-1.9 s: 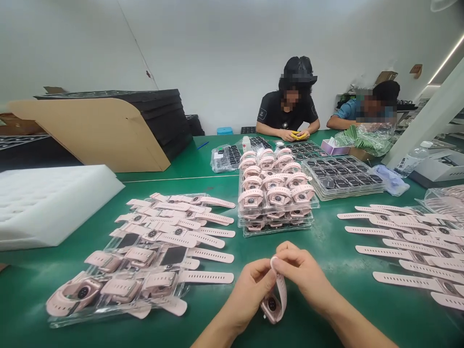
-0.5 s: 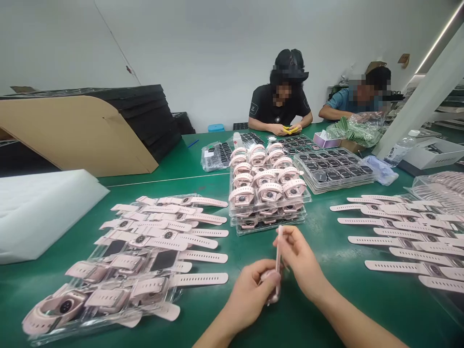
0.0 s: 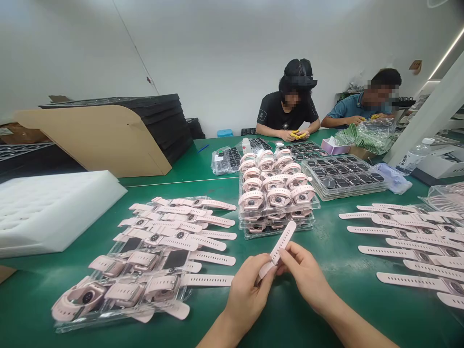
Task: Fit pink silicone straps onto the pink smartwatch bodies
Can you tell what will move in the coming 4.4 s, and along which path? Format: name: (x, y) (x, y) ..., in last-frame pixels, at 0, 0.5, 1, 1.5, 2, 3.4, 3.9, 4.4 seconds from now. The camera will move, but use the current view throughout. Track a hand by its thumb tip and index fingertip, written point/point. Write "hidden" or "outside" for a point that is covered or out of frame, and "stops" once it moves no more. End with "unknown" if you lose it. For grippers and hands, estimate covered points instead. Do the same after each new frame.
pink smartwatch with strap: (269, 271) (271, 268) (278, 281) (274, 275) (275, 274) (274, 274) (283, 268) (285, 267)
right hand: (277, 247)/(272, 256) (274, 260)/(266, 262) (269, 271)/(267, 261) (276, 254)/(276, 260) (282, 251)/(278, 241) (276, 260)/(270, 267) (273, 257)/(268, 260) (275, 259)/(276, 261)

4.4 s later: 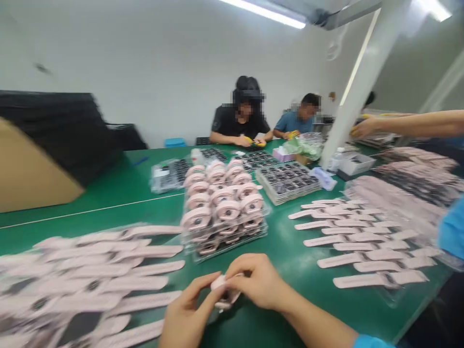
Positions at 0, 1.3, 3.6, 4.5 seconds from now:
pink smartwatch with strap: (226, 294) (233, 307) (59, 341) (59, 341)
pink smartwatch with strap: (70, 301) (70, 301) (104, 265) (216, 296)
left hand: (222, 290)/(218, 284) (215, 301)/(218, 319) (211, 281)/(214, 286) (210, 284)/(211, 277)
right hand: (219, 287)/(221, 288) (216, 300)/(219, 297) (88, 271)/(105, 271) (241, 288)/(231, 266)

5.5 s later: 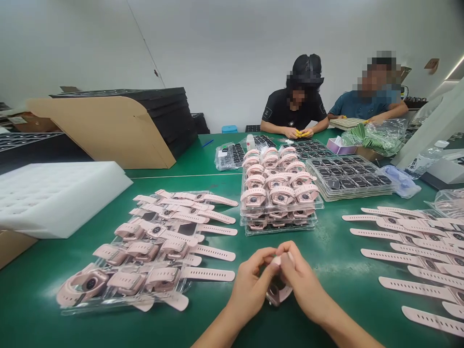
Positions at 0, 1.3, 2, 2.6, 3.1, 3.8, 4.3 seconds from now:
pink smartwatch with strap: (276, 287) (272, 301) (279, 283) (276, 265) (277, 264) (278, 277) (279, 267)
left hand: (277, 262)/(278, 252) (282, 267)/(286, 282) (285, 267)/(290, 274) (273, 268)/(283, 260) (275, 269)/(283, 267) (268, 260)/(277, 253) (276, 261)/(276, 254)
right hand: (286, 250)/(276, 258) (276, 261)/(273, 270) (284, 249)/(283, 240) (285, 243)/(280, 256) (284, 244)/(284, 258) (273, 264)/(277, 264) (284, 251)/(284, 254)

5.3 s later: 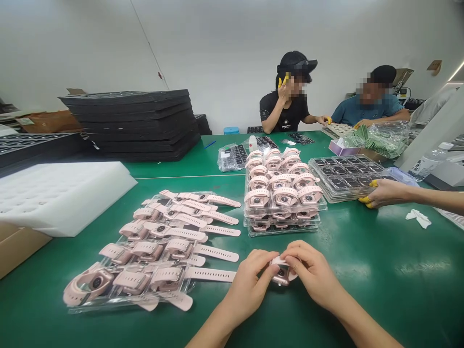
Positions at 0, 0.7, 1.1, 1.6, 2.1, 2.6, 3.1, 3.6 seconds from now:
pink smartwatch with strap: (281, 273) (281, 269) (283, 273) (283, 275) (284, 270) (283, 273) (288, 272) (291, 276)
left hand: (277, 265)/(285, 258) (277, 264)/(276, 253) (280, 270)/(281, 261) (279, 272)/(283, 264) (280, 267)/(280, 257) (279, 271)/(285, 264) (273, 264)/(283, 262) (277, 270)/(280, 281)
right hand: (286, 257)/(279, 265) (284, 259)/(279, 263) (285, 260)/(279, 265) (284, 264)/(277, 269) (286, 259)/(281, 261) (284, 264)/(281, 273) (285, 253)/(285, 261) (280, 268)/(281, 265)

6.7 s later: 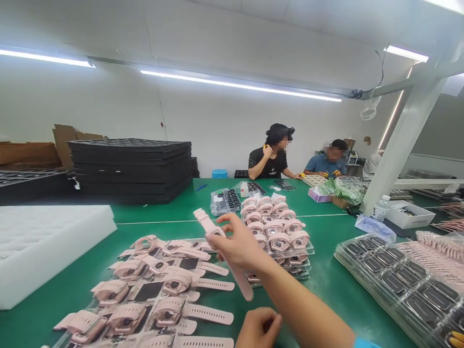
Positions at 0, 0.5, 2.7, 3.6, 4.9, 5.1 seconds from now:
pink smartwatch with strap: (217, 237) (277, 330) (294, 335) (291, 335) outside (291, 336)
left hand: (282, 305)/(278, 322) (275, 299)/(273, 293) (284, 306)/(283, 299) (296, 316)/(296, 312) (308, 331)/outside (295, 319)/(297, 339)
right hand: (210, 238)/(218, 227) (274, 347)/(267, 323) unknown

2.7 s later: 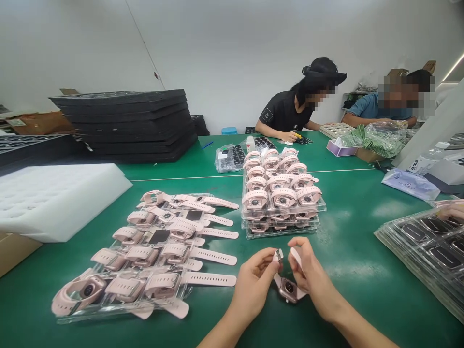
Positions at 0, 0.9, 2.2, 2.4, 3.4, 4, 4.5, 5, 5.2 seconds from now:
pink smartwatch with strap: (288, 289) (283, 289) (289, 308) (283, 291) (279, 267) (281, 281) (286, 275) stops
left hand: (280, 261)/(281, 253) (291, 274)/(293, 266) (303, 288)/(305, 305) (291, 273)/(292, 287) (277, 272)/(288, 267) (275, 257)/(278, 254) (282, 265)/(284, 258) stops

